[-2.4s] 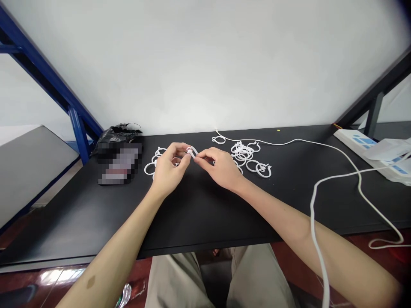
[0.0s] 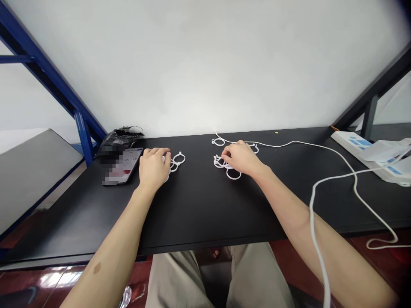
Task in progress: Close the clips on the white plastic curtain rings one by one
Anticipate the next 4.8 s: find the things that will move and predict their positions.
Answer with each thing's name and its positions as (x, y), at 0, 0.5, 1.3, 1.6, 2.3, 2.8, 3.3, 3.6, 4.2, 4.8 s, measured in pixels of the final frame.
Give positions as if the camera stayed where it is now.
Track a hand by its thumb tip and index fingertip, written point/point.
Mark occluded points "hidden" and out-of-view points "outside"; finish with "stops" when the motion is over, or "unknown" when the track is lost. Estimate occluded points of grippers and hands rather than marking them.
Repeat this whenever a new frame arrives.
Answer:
white plastic curtain ring: (223, 161) (202, 159) (200, 162) (198, 162) (198, 163) (165, 156) hidden hidden hidden hidden
white plastic curtain ring: hidden hidden hidden hidden hidden (217, 161) (215, 158) (199, 162) stops
white plastic curtain ring: hidden hidden hidden hidden hidden (226, 164) (212, 171) (203, 175) stops
left hand: (170, 154)/(172, 154) (197, 157)/(197, 155) (195, 157)/(197, 157) (196, 155)/(195, 156) (196, 158)/(196, 160) (169, 152)/(170, 152) (173, 152)/(177, 152) (195, 157)/(196, 155) (198, 157)/(195, 159) (196, 156)/(194, 158)
right hand: (224, 156)/(224, 161) (203, 155)/(201, 159) (200, 159)/(200, 163) (200, 155)/(197, 155) (198, 156)/(197, 158) (225, 141)/(222, 144) (217, 153)/(216, 158) (202, 154)/(199, 157) (201, 158)/(197, 161) (203, 160)/(198, 160)

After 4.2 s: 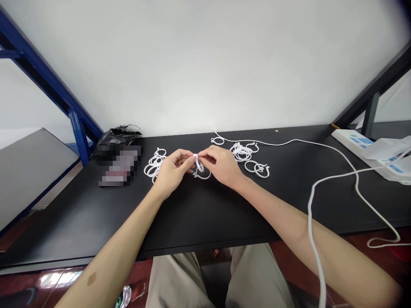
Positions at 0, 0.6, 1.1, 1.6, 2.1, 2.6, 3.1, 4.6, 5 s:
white plastic curtain ring: (199, 163) (197, 161) (190, 160) (190, 156) (188, 153) (171, 150) (196, 166) hidden hidden
white plastic curtain ring: (203, 173) (201, 174) (202, 159) (204, 155) (204, 152) (208, 151) (205, 171) (199, 158) (199, 160)
left hand: (197, 157)/(194, 158) (195, 156)/(193, 157) (189, 156)/(187, 159) (184, 154)/(182, 157) (182, 152)/(180, 155) (167, 146)/(163, 151) (195, 159)/(191, 159) (187, 153)/(189, 151) (195, 156)/(195, 154)
right hand: (200, 157)/(196, 161) (202, 160)/(197, 159) (204, 152)/(203, 156) (209, 147)/(207, 151) (209, 146)/(208, 147) (212, 145)/(212, 149) (196, 158)/(193, 157) (202, 155)/(204, 160) (201, 159)/(203, 163)

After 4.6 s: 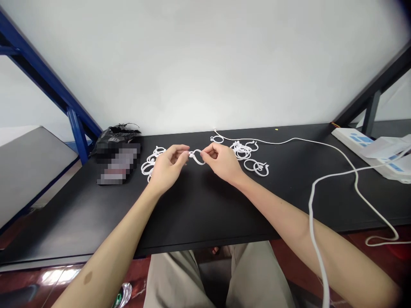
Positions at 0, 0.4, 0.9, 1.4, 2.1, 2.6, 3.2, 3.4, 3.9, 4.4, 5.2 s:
white plastic curtain ring: hidden hidden hidden hidden (223, 170) (199, 161) (196, 163) (197, 165) (191, 162) hidden hidden
white plastic curtain ring: (218, 139) (218, 139) (218, 139) (218, 139) (218, 139) (218, 139) (218, 139) (218, 139) (218, 139) (216, 141) (190, 155)
left hand: (186, 152)/(188, 150) (194, 155)/(194, 153) (194, 154)/(194, 154) (193, 154)/(192, 156) (170, 154)/(170, 152) (197, 158)/(196, 158) (195, 158)/(195, 159) (196, 159)/(195, 161) (188, 154)/(185, 157) (168, 153)/(167, 154) (190, 155)/(191, 149)
right hand: (202, 154)/(203, 158) (200, 157)/(203, 162) (195, 154)/(194, 155) (196, 153)/(194, 157) (216, 173)/(218, 171) (197, 158)/(196, 157) (196, 157)/(197, 158) (195, 158)/(198, 160) (200, 153)/(203, 159) (216, 147)/(216, 151) (195, 162)/(195, 161)

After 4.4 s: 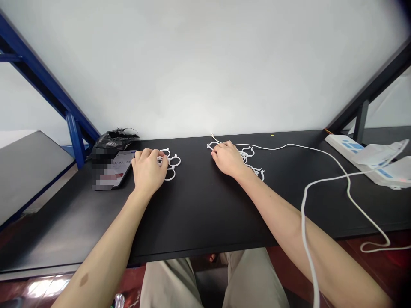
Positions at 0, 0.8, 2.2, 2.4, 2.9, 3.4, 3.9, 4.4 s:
white plastic curtain ring: (214, 146) (187, 160) (193, 167) (187, 165) hidden hidden hidden hidden
white plastic curtain ring: hidden (227, 165) hidden hidden (224, 166) (198, 168) (194, 169) (194, 169)
left hand: (165, 157)/(165, 159) (187, 160)/(188, 154) (192, 162)/(191, 162) (184, 159)/(185, 160) (168, 158)/(168, 157) (195, 163)/(196, 162) stops
right hand: (213, 152)/(213, 155) (192, 167)/(192, 166) (193, 162)/(193, 164) (199, 159)/(196, 159) (223, 161)/(222, 163) (197, 163)/(197, 165) stops

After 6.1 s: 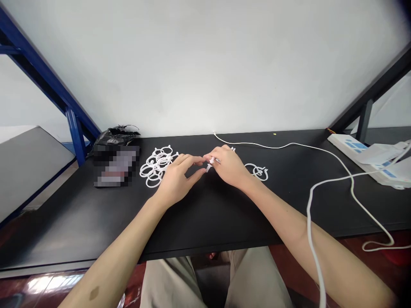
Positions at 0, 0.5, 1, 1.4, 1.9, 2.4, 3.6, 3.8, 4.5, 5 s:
white plastic curtain ring: (210, 163) (203, 169) (196, 163) (197, 166) (197, 167) (160, 158) hidden hidden hidden hidden
white plastic curtain ring: hidden hidden hidden hidden hidden (222, 162) (198, 165) stops
left hand: (203, 170)/(205, 162) (203, 167)/(204, 166) (198, 161)/(192, 161) (195, 160)/(195, 159) (195, 159)/(194, 161) (165, 154)/(165, 156) (197, 157)/(196, 158) stops
right hand: (210, 157)/(204, 163) (202, 164)/(198, 167) (197, 161)/(194, 161) (196, 160)/(196, 162) (198, 158)/(196, 162) (227, 153)/(225, 152) (200, 159)/(196, 158) (198, 160)/(197, 161) stops

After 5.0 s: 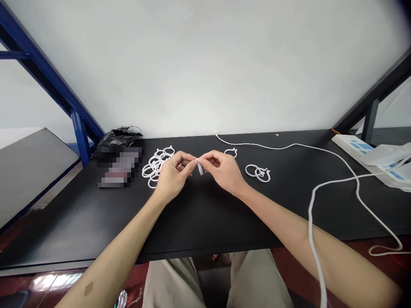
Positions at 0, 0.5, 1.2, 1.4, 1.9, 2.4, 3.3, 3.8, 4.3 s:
white plastic curtain ring: (200, 167) (165, 158) hidden hidden hidden hidden hidden hidden hidden
white plastic curtain ring: (231, 153) (232, 151) (205, 158) (200, 167) (198, 167) (200, 167) hidden hidden hidden
white plastic curtain ring: hidden (223, 163) hidden hidden hidden hidden (220, 162) (203, 155) (198, 165)
left hand: (198, 160)/(195, 162) (175, 151)/(175, 153) (196, 158)/(198, 155) (197, 159)/(198, 156) (198, 161)/(195, 160) (199, 161)/(197, 161) (169, 157)/(169, 159) (194, 159)/(195, 157) (198, 160)/(197, 158)
right hand: (200, 160)/(199, 163) (229, 147)/(230, 149) (209, 152)/(209, 155) (202, 161)/(200, 164) (198, 162)/(197, 163) (200, 162)/(199, 164) (218, 160)/(221, 158) (205, 157)/(208, 161) (199, 163)/(197, 160)

